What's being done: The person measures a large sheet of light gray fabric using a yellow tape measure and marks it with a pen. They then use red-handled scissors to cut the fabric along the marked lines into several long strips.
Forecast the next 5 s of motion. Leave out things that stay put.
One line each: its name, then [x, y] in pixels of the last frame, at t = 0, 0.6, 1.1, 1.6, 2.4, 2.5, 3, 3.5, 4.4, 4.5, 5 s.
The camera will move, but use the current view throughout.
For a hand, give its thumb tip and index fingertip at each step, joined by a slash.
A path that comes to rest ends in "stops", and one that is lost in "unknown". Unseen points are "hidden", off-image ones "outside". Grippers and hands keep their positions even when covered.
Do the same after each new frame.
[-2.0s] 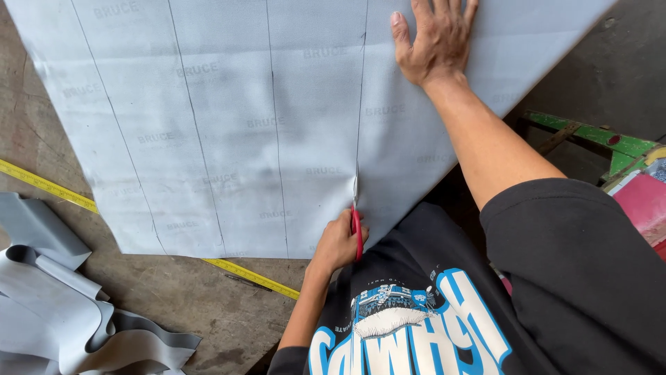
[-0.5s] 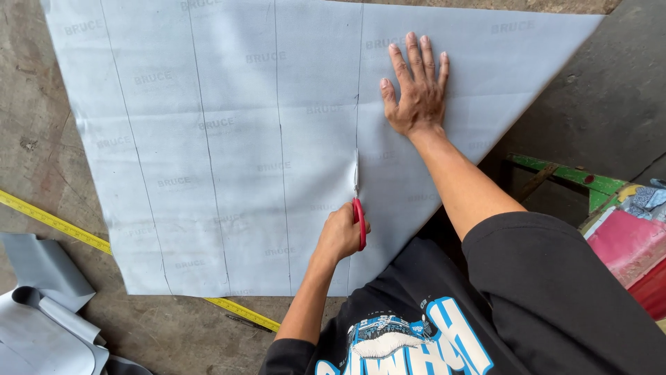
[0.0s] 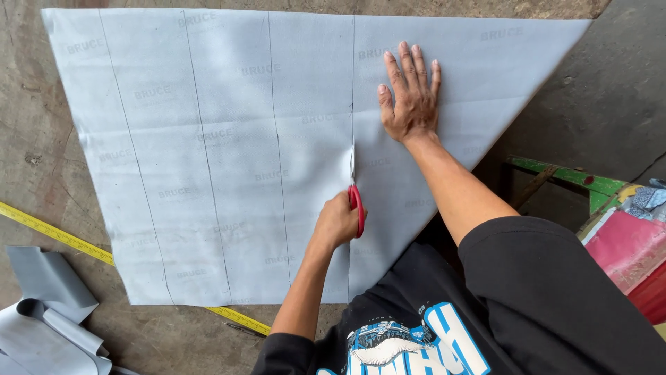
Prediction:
red-handled scissors: [354, 192] [355, 165] [355, 149] [356, 125] [360, 90] [358, 82] [357, 62] [301, 219] [312, 264] [327, 289] [347, 275]
light gray fabric sheet with marked lines: [245, 151] [242, 156] [242, 156] [238, 156] [237, 153] [237, 156] [232, 159] [222, 170] [215, 154] [221, 160] [205, 146]
left hand: [356, 213]/[350, 216] [356, 188]/[350, 190] [359, 169]/[355, 175] [362, 148]/[361, 153] [363, 116]/[364, 130] [361, 109]/[361, 121] [358, 98]/[363, 104] [308, 234]/[294, 224] [336, 254]/[327, 260] [351, 283]/[341, 286] [369, 287]/[359, 284]
right hand: [382, 86]/[388, 54] [381, 88]/[387, 55] [379, 90]/[386, 56] [377, 92]/[380, 59] [377, 92]/[384, 58] [377, 91]/[384, 58] [376, 92]/[383, 59] [364, 96]/[382, 54] [333, 149]/[343, 114] [341, 189]/[344, 146] [316, 139]/[341, 91]

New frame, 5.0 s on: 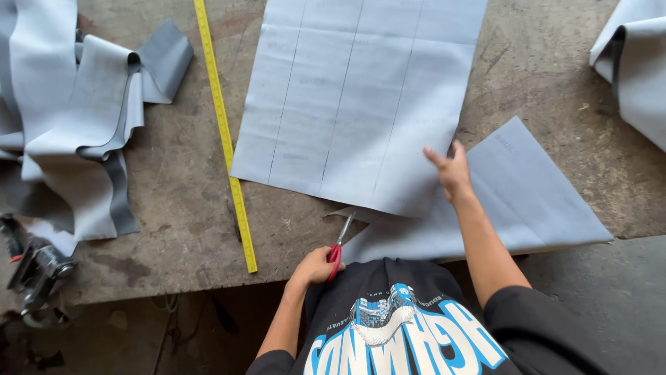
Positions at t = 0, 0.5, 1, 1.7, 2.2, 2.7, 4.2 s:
red-handled scissors: [337, 248] [358, 237] [371, 234] [382, 225] [384, 226] [387, 223] [396, 218]
light gray fabric sheet with marked lines: [354, 89] [351, 86] [351, 91] [356, 95] [355, 97] [357, 101] [364, 109]
left hand: [347, 267]/[336, 263] [368, 257]/[367, 256] [380, 257]/[372, 258] [392, 249]/[386, 251] [388, 246]/[383, 251] [391, 246]/[388, 250] [401, 238]/[397, 243]
right hand: [423, 144]/[455, 138] [380, 210]/[373, 212] [385, 201]/[385, 210] [386, 203]/[387, 213] [389, 203]/[389, 213] [390, 201]/[389, 213] [396, 227]/[403, 244]

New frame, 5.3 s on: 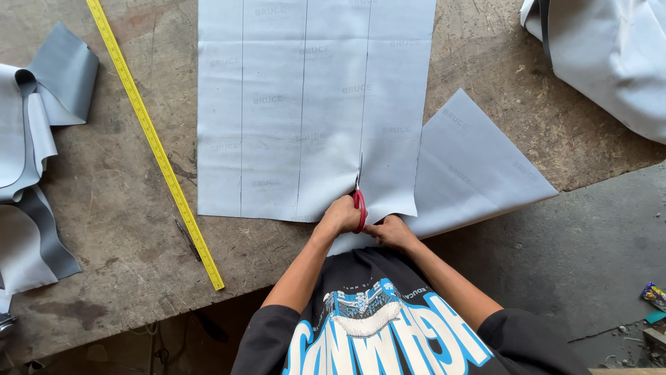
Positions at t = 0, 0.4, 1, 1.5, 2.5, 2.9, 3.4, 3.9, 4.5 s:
red-handled scissors: [358, 196] [360, 192] [361, 182] [365, 169] [371, 137] [374, 127] [338, 151] [268, 193] [323, 208]
light gray fabric sheet with marked lines: [310, 102] [312, 103] [314, 102] [314, 95] [317, 98] [315, 98] [317, 102] [312, 122] [294, 141]
left hand: [364, 218]/[357, 219] [366, 211]/[358, 214] [367, 204]/[357, 202] [372, 192]/[364, 192] [372, 161]/[369, 167] [374, 152]/[374, 156] [343, 166]/[336, 160] [279, 203]/[257, 196] [345, 225]/[337, 218]
right hand: [361, 229]/[376, 243] [363, 232]/[380, 245] [363, 236]/[383, 249] [361, 236]/[383, 246] [360, 236]/[382, 242] [360, 241]/[375, 238] [396, 236]/[406, 241] [343, 197]/[346, 164] [362, 194]/[367, 166]

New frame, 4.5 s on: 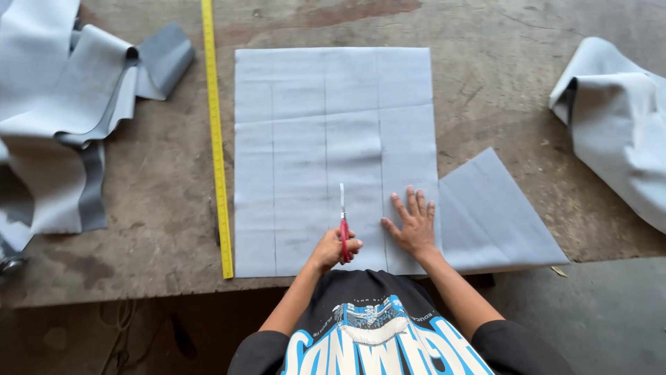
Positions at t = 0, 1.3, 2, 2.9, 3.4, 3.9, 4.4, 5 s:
red-handled scissors: [343, 224] [381, 160] [380, 142] [383, 120] [388, 100] [385, 83] [383, 65] [311, 250]
left hand: [361, 243]/[354, 237] [392, 175]/[390, 174] [390, 157]/[387, 156] [390, 136]/[390, 139] [393, 118]/[396, 123] [389, 103]/[391, 107] [390, 75]/[388, 82] [325, 264]/[320, 257]
right hand: [382, 219]/[392, 195] [380, 204]/[409, 180] [380, 203]/[409, 179] [381, 202]/[410, 178] [381, 202]/[410, 178] [381, 203]/[411, 178] [383, 202]/[413, 179] [379, 200]/[402, 175]

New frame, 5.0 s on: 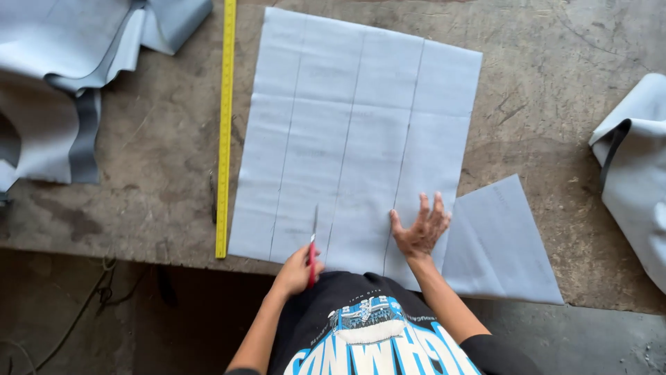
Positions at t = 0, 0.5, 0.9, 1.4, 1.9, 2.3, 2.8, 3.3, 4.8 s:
red-handled scissors: [312, 248] [309, 289] [321, 269] [322, 268] [325, 264] [329, 259] [332, 251] [340, 246] [348, 226]
light gray fabric sheet with marked lines: [347, 151] [307, 124] [304, 123] [304, 124] [307, 134] [313, 134] [315, 136] [317, 138] [323, 139]
left hand: [324, 267]/[320, 256] [311, 311]/[307, 302] [326, 287]/[322, 283] [334, 290]/[334, 283] [332, 285]/[329, 284] [336, 279]/[334, 280] [340, 273]/[339, 274] [347, 266]/[345, 266] [357, 245]/[353, 249]
right hand: [391, 213]/[422, 193] [323, 191]/[336, 159] [336, 253]/[327, 235] [331, 235]/[331, 244] [326, 237]/[332, 246] [330, 236]/[337, 246] [335, 241]/[346, 250] [346, 250]/[355, 257] [348, 267]/[357, 259]

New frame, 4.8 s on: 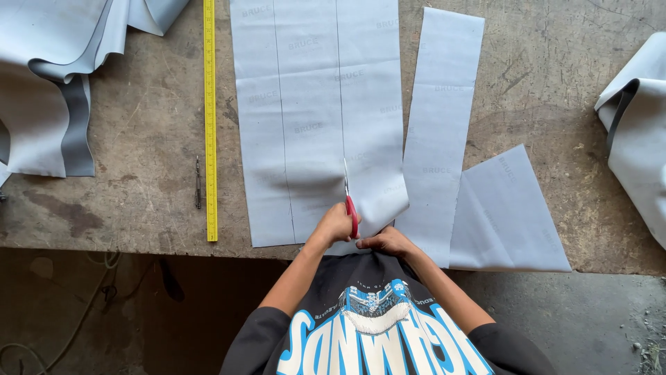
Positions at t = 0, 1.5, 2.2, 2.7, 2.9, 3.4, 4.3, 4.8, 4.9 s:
red-handled scissors: [349, 202] [347, 173] [347, 168] [347, 159] [348, 153] [347, 140] [349, 120] [350, 114] [348, 111]
left hand: [359, 220]/[356, 225] [354, 194]/[354, 195] [363, 184]/[351, 189] [359, 187]/[355, 180] [357, 181]/[355, 175] [352, 169]/[354, 160] [359, 149]/[356, 142] [357, 143]/[357, 135] [353, 141]/[353, 132]
right hand: [352, 243]/[359, 236] [361, 249]/[367, 234] [414, 202]/[436, 188] [347, 211]/[356, 187] [347, 211]/[351, 186] [346, 209]/[348, 185] stops

